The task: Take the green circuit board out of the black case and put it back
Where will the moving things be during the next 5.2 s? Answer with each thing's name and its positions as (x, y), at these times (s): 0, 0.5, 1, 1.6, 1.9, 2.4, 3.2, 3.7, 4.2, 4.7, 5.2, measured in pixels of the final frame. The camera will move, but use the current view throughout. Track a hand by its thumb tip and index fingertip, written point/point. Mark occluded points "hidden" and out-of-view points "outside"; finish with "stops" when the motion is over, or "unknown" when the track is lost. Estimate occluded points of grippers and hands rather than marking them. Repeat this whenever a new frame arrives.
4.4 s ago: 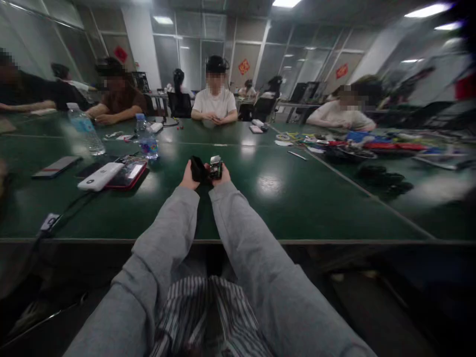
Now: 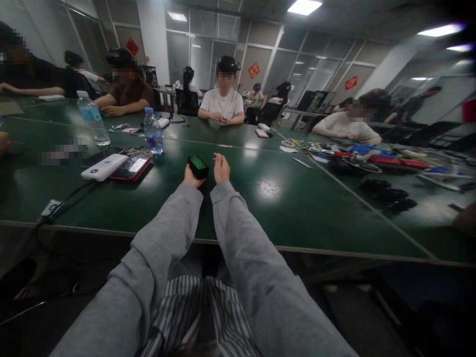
black plastic case: (198, 170) (203, 169) (213, 165) (215, 164) (215, 163) (215, 159) (205, 166) (204, 168) (206, 167) (203, 167) (202, 171)
green circuit board: (198, 163) (206, 163) hidden hidden hidden (222, 169) (225, 167) (223, 167) (215, 164) (207, 161) (203, 164)
left hand: (192, 161)/(201, 160) (199, 159)/(207, 161) (216, 162)/(211, 159) unknown
right hand: (218, 155)/(213, 154) (224, 164)/(217, 161) (218, 162)/(215, 163) (221, 163)/(216, 162) (221, 163)/(216, 162) (225, 166)/(221, 162) stops

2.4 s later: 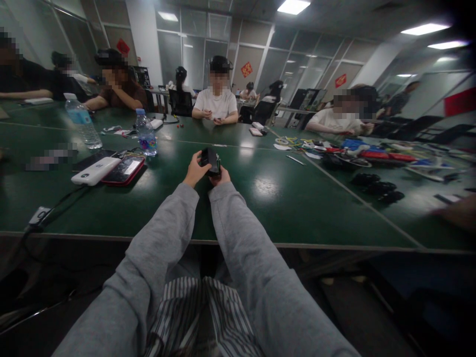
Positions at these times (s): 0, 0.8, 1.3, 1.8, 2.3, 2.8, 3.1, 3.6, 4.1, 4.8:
black plastic case: (208, 159) (199, 166) (198, 168) (200, 167) (197, 167) (196, 171) (199, 172) (207, 166) (208, 165) (202, 166)
green circuit board: (216, 169) (219, 166) (217, 166) (209, 164) (201, 161) (197, 164) (201, 165) hidden hidden (218, 166)
left hand: (211, 166)/(204, 151) (185, 155)/(203, 159) (189, 160)/(203, 161) (190, 159)/(202, 161) (192, 159)/(206, 161) (190, 160)/(203, 161) (193, 161)/(202, 161) (204, 161)/(205, 155) (212, 164)/(205, 150) unknown

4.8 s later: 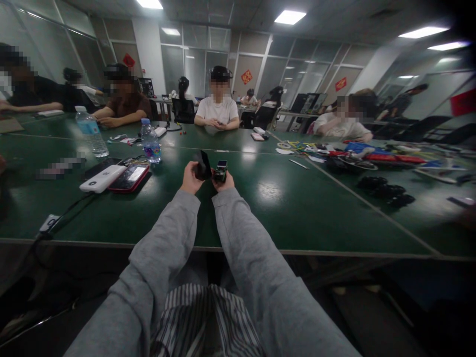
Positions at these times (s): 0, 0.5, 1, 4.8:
green circuit board: (221, 172) (221, 172) (222, 172) (200, 170)
right hand: (225, 169)/(218, 167) (224, 170)/(216, 166) (224, 171)/(216, 167) (213, 163)/(212, 166)

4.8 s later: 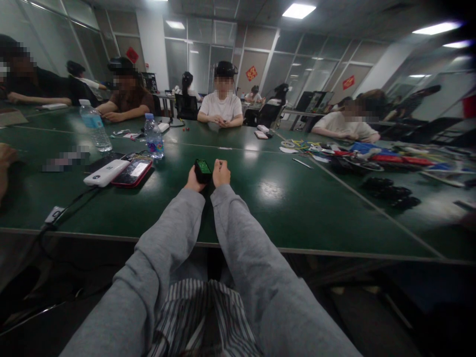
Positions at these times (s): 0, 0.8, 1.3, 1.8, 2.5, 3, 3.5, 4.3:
black plastic case: (202, 174) (209, 177) (218, 173) (221, 169) (220, 169) (219, 169) (216, 167) (196, 168)
green circuit board: (203, 167) hidden hidden hidden hidden hidden hidden (225, 171)

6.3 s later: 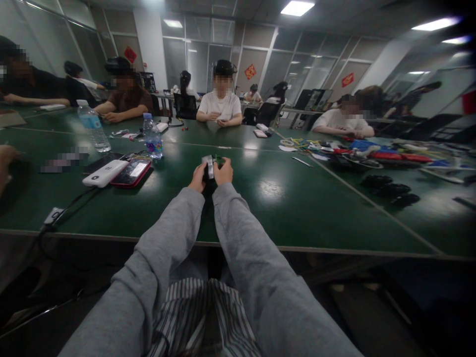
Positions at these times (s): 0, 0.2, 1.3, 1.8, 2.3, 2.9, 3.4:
black plastic case: hidden (204, 171) (207, 174) (213, 171) (220, 165) stops
right hand: (217, 163)/(222, 158) (214, 159)/(217, 157) (208, 162)/(208, 163) (219, 161)/(217, 163) (227, 164)/(220, 163) (223, 165)/(220, 164) (223, 164)/(217, 161)

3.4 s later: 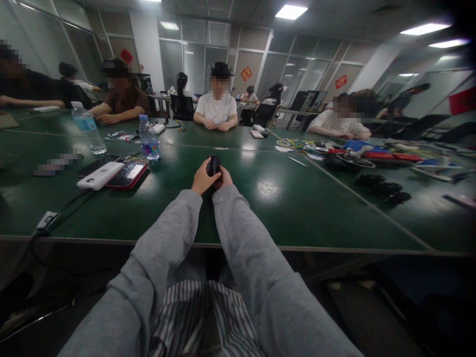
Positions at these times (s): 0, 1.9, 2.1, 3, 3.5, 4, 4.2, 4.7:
black plastic case: (214, 167) hidden (198, 169) (200, 170) stops
green circuit board: hidden (220, 170) (219, 170) (220, 170) (219, 170) (222, 166) (227, 166) (231, 169)
right hand: (219, 165)/(214, 162) (224, 166)/(218, 165) (224, 166)/(218, 165) (224, 166)/(217, 165) (224, 165)/(216, 165) (226, 162)/(218, 161) (231, 164)/(225, 161) (235, 167)/(229, 163)

